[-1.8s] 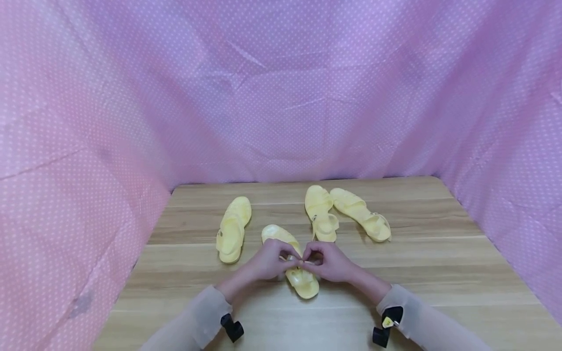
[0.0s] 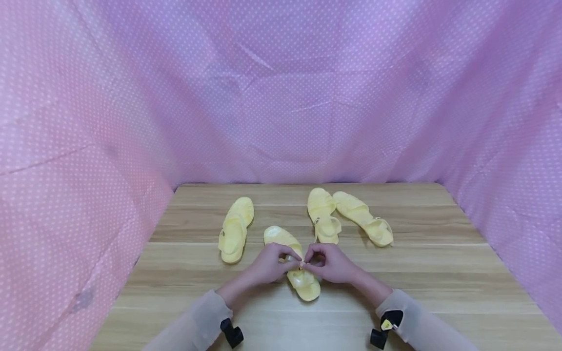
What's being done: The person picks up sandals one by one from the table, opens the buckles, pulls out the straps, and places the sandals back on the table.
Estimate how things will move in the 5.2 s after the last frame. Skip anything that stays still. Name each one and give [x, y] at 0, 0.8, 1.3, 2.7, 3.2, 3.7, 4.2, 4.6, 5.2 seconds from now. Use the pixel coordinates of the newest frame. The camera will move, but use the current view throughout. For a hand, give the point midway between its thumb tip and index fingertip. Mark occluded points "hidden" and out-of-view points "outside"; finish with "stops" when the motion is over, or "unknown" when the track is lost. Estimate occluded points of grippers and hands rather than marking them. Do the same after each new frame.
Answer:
right hand: [302, 269] [302, 269] [302, 269] [311, 257] [297, 266] stops

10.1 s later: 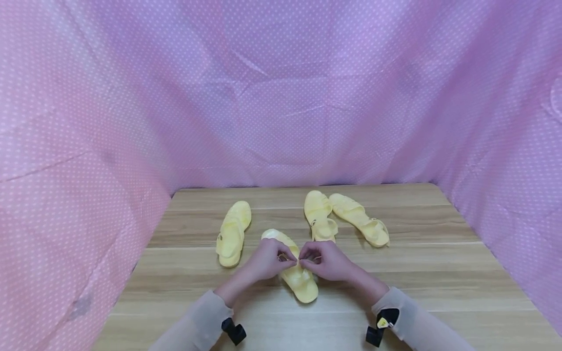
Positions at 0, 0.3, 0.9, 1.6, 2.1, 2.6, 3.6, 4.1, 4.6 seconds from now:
left hand: [294, 266] [291, 267] [292, 266] [294, 264] [293, 263] [293, 265] [294, 260] [291, 259] [283, 235]
right hand: [298, 265] [298, 265] [298, 265] [298, 266] [298, 266] [298, 265] [298, 267] [297, 267] [297, 289]

